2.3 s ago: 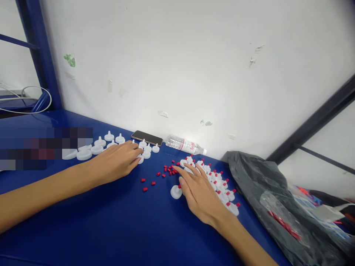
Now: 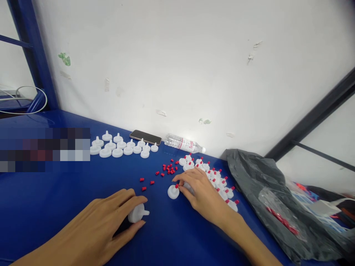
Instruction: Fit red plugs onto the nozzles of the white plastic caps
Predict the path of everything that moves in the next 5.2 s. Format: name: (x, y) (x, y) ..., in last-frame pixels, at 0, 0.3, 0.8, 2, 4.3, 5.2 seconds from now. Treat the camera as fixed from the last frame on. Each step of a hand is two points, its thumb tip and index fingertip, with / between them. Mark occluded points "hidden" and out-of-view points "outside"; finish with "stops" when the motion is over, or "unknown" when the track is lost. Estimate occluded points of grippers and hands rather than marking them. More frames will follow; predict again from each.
white nozzle cap: (136, 213) (135, 212) (136, 216) hidden (177, 181) (177, 181)
white nozzle cap: hidden hidden hidden hidden (95, 199) (117, 190)
small red plug: hidden hidden hidden (151, 233) hidden (181, 176)
left hand: (142, 221)/(145, 199) (145, 217)/(145, 200) (145, 225)/(145, 207) unknown
right hand: (180, 186)/(173, 184) (183, 182)/(173, 177) (153, 225)/(144, 221) (145, 235)/(155, 243) (173, 184)/(173, 170) (144, 225)/(135, 204)

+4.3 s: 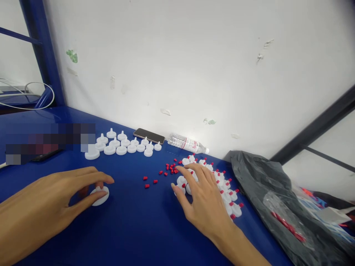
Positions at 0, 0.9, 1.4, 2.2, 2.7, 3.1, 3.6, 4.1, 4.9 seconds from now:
white nozzle cap: (99, 195) (121, 187) (130, 202) (134, 208) (133, 208) (134, 208) (135, 210) (136, 215) (141, 240)
small red plug: (147, 186) (147, 186) (147, 186) (147, 186) (148, 217) (150, 216) (151, 214) (152, 213) (154, 226)
small red plug: (155, 182) (155, 182) (160, 191) (173, 194) stops
left hand: (107, 186)/(108, 181) (125, 189)/(137, 171) (135, 210)/(142, 193) (138, 218)/(142, 199) (138, 215)/(140, 197) (139, 215)/(142, 196) (139, 221)/(144, 196) (137, 231)/(148, 201) (126, 240)/(149, 227)
right hand: (177, 184)/(177, 170) (147, 224)/(138, 203) (157, 210)/(145, 207) (150, 240)/(165, 246) (148, 222)/(148, 213) (152, 218)/(152, 218) (162, 208)/(156, 208) (150, 216)/(146, 215) (156, 223)/(153, 251)

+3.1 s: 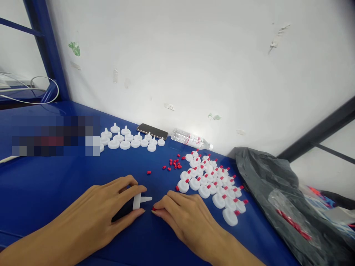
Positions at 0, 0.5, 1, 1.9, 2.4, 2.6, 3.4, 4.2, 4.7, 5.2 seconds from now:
white nozzle cap: (138, 201) (139, 203) (140, 207) (145, 231) (146, 224) (146, 221) (189, 218) stops
small red plug: (154, 209) (155, 207) (156, 206) (158, 219) (159, 216) (160, 212) (196, 212) hidden hidden hidden
left hand: (143, 207)/(145, 189) (143, 213)/(148, 189) (141, 222)/(152, 194) (130, 231)/(153, 219) unknown
right hand: (156, 211)/(156, 211) (165, 202)/(159, 201) (153, 209)/(150, 208) (160, 216)/(156, 242) (164, 218)/(153, 230) (158, 216)/(153, 218) (191, 188)/(190, 193) (179, 200)/(173, 188) (170, 209)/(168, 196) (179, 197)/(172, 191)

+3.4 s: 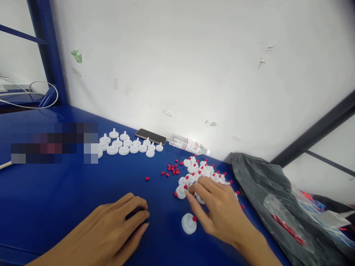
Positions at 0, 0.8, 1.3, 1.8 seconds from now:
left hand: (141, 223)/(152, 217) (100, 159)/(106, 147) (92, 155)/(96, 146) (106, 168)/(107, 167)
right hand: (190, 194)/(189, 199) (178, 207)/(172, 194) (169, 216)/(167, 203) (178, 203)/(171, 198)

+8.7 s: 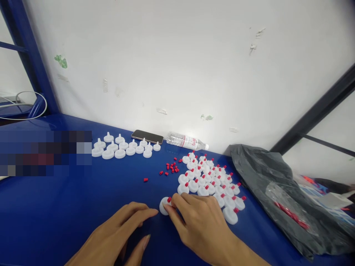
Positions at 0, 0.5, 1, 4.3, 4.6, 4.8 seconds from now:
white nozzle cap: (120, 154) (120, 154) (120, 154) hidden (140, 189) (160, 171)
small red plug: hidden hidden hidden (141, 218) (152, 187) (168, 167)
right hand: (170, 201)/(175, 213) (172, 201)/(176, 216) (182, 176)/(180, 178) (140, 223)/(146, 228) (152, 187)/(154, 195) (167, 170)/(166, 174)

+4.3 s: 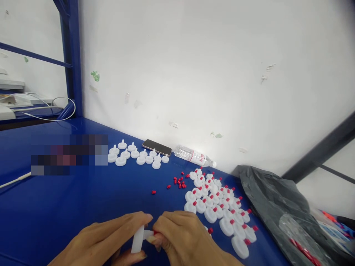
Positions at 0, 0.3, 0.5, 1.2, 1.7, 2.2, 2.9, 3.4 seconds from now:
white nozzle cap: hidden (154, 202) (171, 184) (179, 199) stops
white nozzle cap: (156, 164) (156, 164) (156, 164) (158, 164) (159, 167) (167, 167) (174, 169) (174, 176)
small red plug: (155, 233) (167, 201) (180, 182) hidden hidden (187, 193) stops
right hand: (155, 239)/(156, 246) (166, 201)/(166, 210) (178, 184)/(177, 189) (169, 189)/(167, 192) (173, 190)/(170, 195) (182, 174)/(178, 172) (181, 169)/(178, 177) (180, 174)/(177, 189)

